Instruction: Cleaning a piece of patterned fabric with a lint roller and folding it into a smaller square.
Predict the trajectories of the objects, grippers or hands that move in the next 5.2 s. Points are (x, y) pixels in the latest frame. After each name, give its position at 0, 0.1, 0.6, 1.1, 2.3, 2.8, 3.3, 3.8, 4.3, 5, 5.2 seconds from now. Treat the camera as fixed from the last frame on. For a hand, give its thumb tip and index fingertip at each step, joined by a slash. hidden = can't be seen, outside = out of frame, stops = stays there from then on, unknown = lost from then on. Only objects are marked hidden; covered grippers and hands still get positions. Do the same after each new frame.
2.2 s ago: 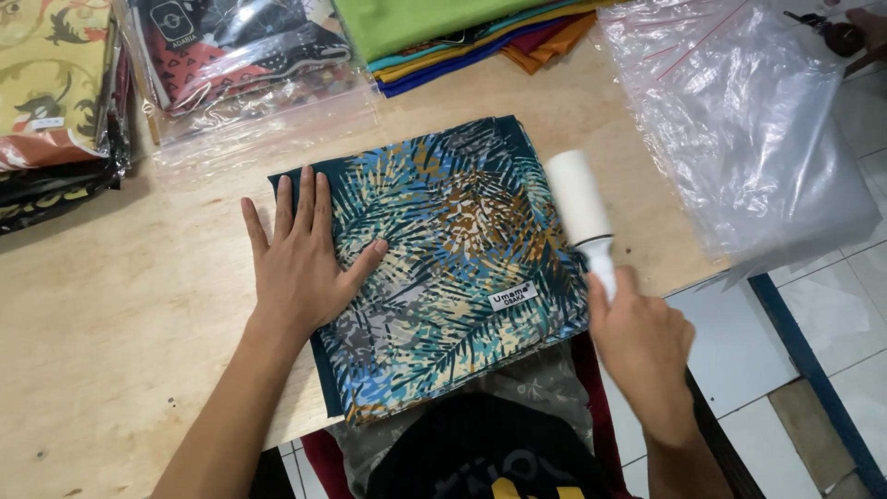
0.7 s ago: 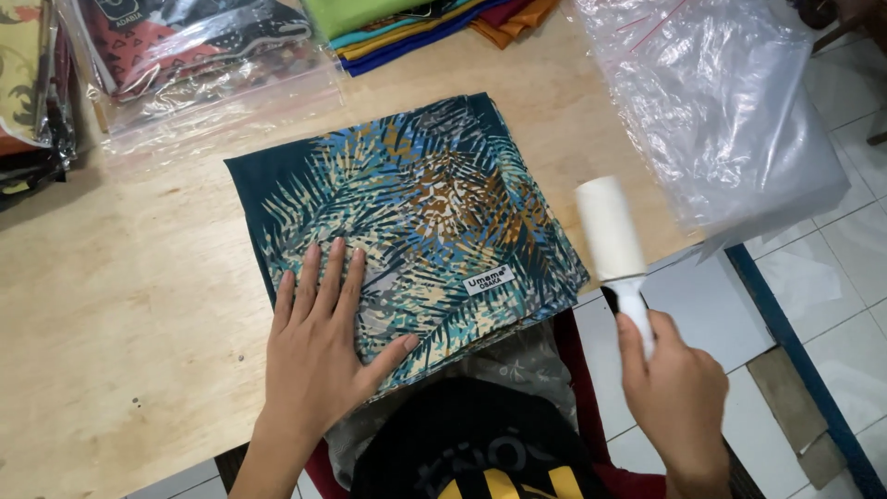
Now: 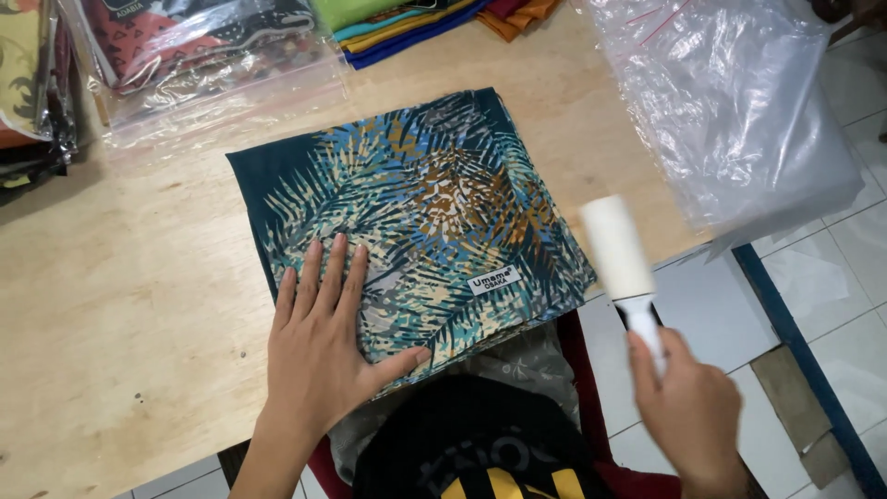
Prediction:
white lint roller: (622, 265) (654, 253) (469, 303) (469, 302) (341, 289) (373, 228) (265, 190) (189, 223) (379, 162) (320, 182) (375, 165)
left hand: (428, 353)/(363, 246) (428, 353)/(363, 246) (418, 378)/(399, 397) (516, 388)/(531, 399) (385, 382)/(358, 395) (394, 289)/(374, 320) (320, 266)/(294, 292) (238, 274)/(224, 301) (395, 249)/(412, 261) (290, 220)/(251, 161) (292, 220)/(251, 161)
right hand: (632, 345)/(642, 346) (654, 335)/(661, 335) (505, 388)/(479, 378) (578, 260)/(564, 245) (476, 257)/(469, 198) (477, 258)/(470, 200) (477, 259)/(471, 199) (476, 258)/(471, 199) (471, 262)/(429, 261) (348, 245)/(386, 236) (397, 230)/(439, 231)

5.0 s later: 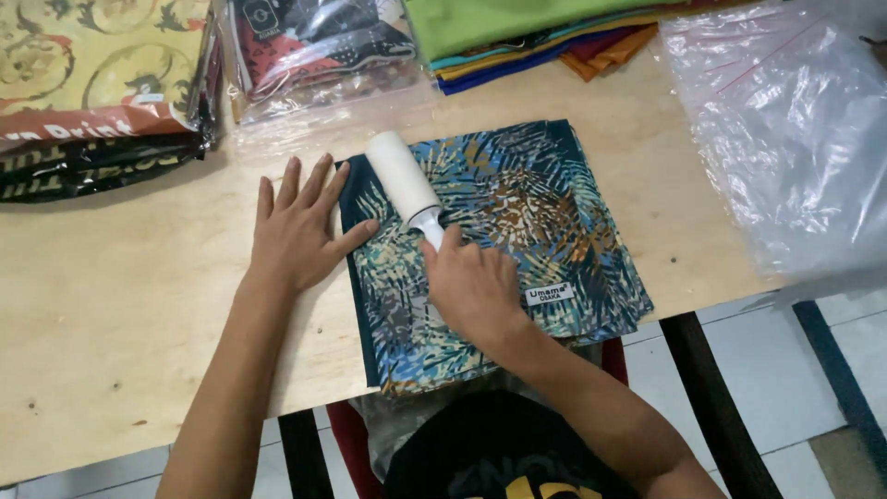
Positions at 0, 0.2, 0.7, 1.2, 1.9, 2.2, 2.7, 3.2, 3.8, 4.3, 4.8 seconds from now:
white lint roller: (409, 190) (456, 180) (588, 150) (529, 163) (512, 218) (621, 186) (592, 227) (510, 289) (504, 322) (690, 289) (538, 310)
left hand: (377, 220)/(349, 167) (379, 220)/(349, 167) (381, 222)/(350, 156) (403, 249)/(370, 176) (415, 277)/(388, 187) (418, 280)/(391, 187) (414, 294)/(392, 189) (421, 318)/(411, 205) (420, 352)/(434, 224) (423, 355)/(434, 225) (451, 402)/(447, 262)
right hand: (426, 247)/(457, 245) (468, 240)/(504, 247) (576, 216)/(598, 240) (533, 223)/(561, 239) (524, 282)/(555, 298) (606, 260)/(636, 287) (595, 298)/(623, 319) (534, 366)/(563, 370) (541, 396)/(562, 396) (689, 365)/(696, 394) (571, 386)/(584, 397)

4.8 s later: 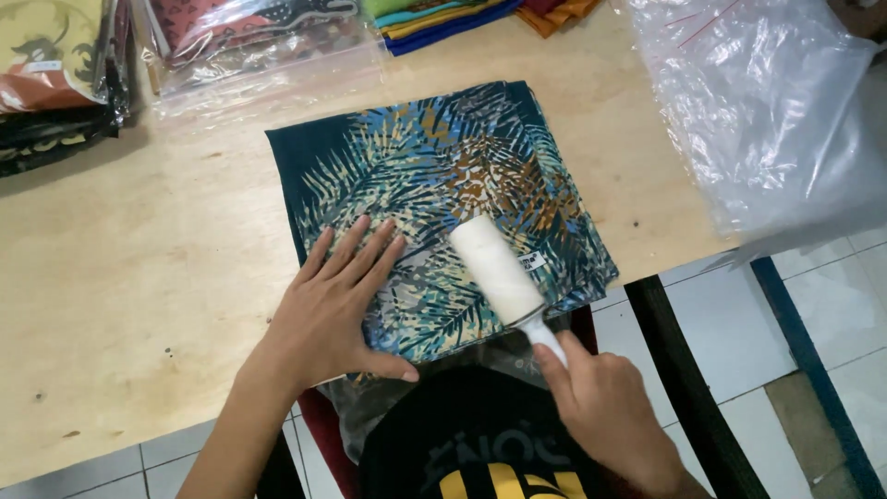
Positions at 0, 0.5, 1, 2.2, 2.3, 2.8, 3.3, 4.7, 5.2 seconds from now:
white lint roller: (506, 281) (585, 265) (487, 300) (318, 344) (292, 359) (427, 312) (430, 146) (405, 169) (424, 100)
left hand: (419, 383)/(405, 237) (425, 380)/(401, 236) (490, 399)/(482, 418) (348, 401)/(386, 438) (323, 417)/(366, 455) (467, 397)/(495, 391) (477, 374)/(452, 323) (483, 396)/(449, 309) (489, 380)/(449, 308)
right hand: (541, 356)/(555, 365) (602, 347)/(585, 372) (513, 367)/(474, 386) (507, 244)/(512, 183) (507, 244)/(511, 184) (486, 377)/(456, 361) (490, 187)/(484, 169) (457, 145)/(439, 118) (476, 95)/(466, 67)

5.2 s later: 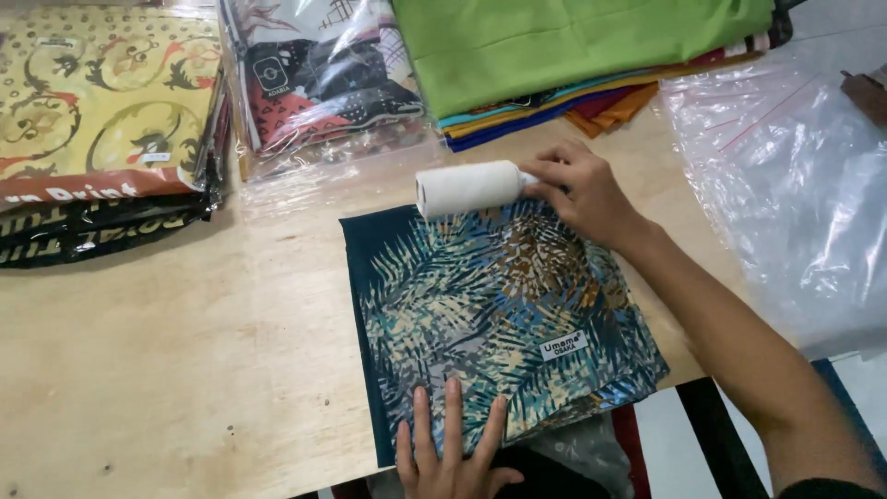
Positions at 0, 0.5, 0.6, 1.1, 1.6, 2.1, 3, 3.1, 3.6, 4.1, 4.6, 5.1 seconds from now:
white lint roller: (480, 187) (510, 174) (514, 187) (564, 185) (536, 180) (574, 201) (761, 151) (773, 171) (773, 171) (773, 171) (773, 171) (678, 167)
teal leaf-patterned fabric: (496, 319) (496, 319) (496, 319) (496, 319) (496, 319) (496, 319) (496, 319) (496, 319) (496, 296) (539, 124) (508, 291) (508, 291)
left hand: (538, 471)/(501, 392) (530, 463)/(503, 391) (527, 449)/(503, 391) (614, 467)/(603, 355) (595, 429)/(634, 369) (596, 428)/(635, 368) (485, 336)/(476, 295) (456, 311)/(446, 272) (361, 219)/(347, 205) (281, 160)/(307, 145) (471, 451)/(456, 406) (545, 386)/(542, 332)
right hand: (530, 187)/(521, 163) (558, 184)/(550, 162) (562, 191)/(554, 168) (611, 196)/(610, 170) (583, 180)/(576, 159) (621, 197)/(612, 172) (735, 183)/(752, 161) (701, 189)/(714, 166) (544, 180)/(550, 171) unknown

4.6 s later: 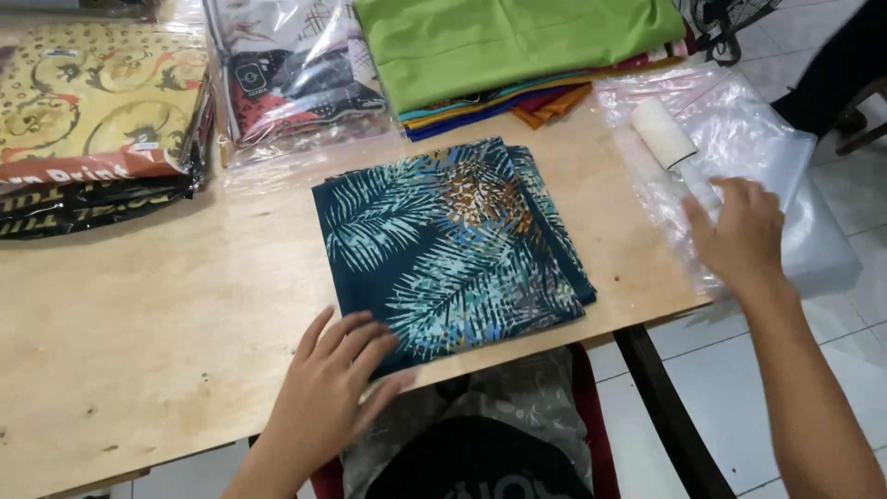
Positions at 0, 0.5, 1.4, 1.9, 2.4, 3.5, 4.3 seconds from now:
white lint roller: (672, 147) (591, 142) (541, 54) (556, 146) (567, 203) (557, 149) (521, 218)
left hand: (411, 379)/(399, 341) (478, 324)/(479, 283) (353, 166)/(345, 157) (371, 251)/(340, 235) (398, 359)/(377, 322) (408, 240)/(374, 186) (410, 243)/(374, 183)
right hand: (682, 209)/(702, 188) (598, 197)/(611, 213) (520, 142)/(539, 138) (554, 228)/(576, 222) (572, 286)/(588, 273) (554, 190)/(580, 212) (528, 281)/(564, 299)

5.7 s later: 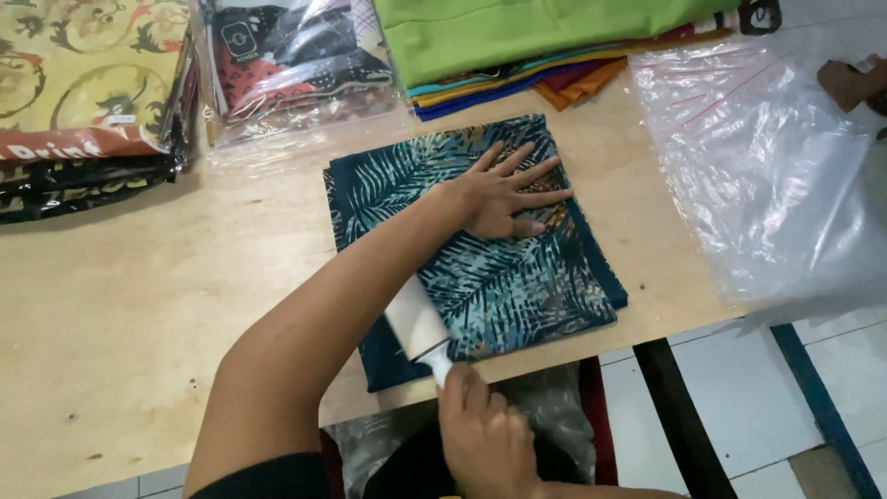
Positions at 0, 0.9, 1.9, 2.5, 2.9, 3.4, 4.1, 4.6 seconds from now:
white lint roller: (419, 324) (433, 249) (444, 188) (501, 220) (466, 99) (527, 165) (536, 162) (531, 111)
left hand: (546, 225)/(571, 188) (512, 412)/(528, 345) (491, 415)/(485, 328) (497, 415)/(484, 330) (499, 421)/(484, 331) (580, 356)/(609, 285) (577, 359)/(609, 285) (577, 363)/(610, 286)
right hand: (435, 384)/(463, 374) (496, 233)/(468, 211) (494, 174)/(474, 157) (550, 193)/(528, 176) (516, 110)/(509, 86) (578, 159)/(567, 134) (582, 152)/(571, 132) (578, 121)/(576, 95)

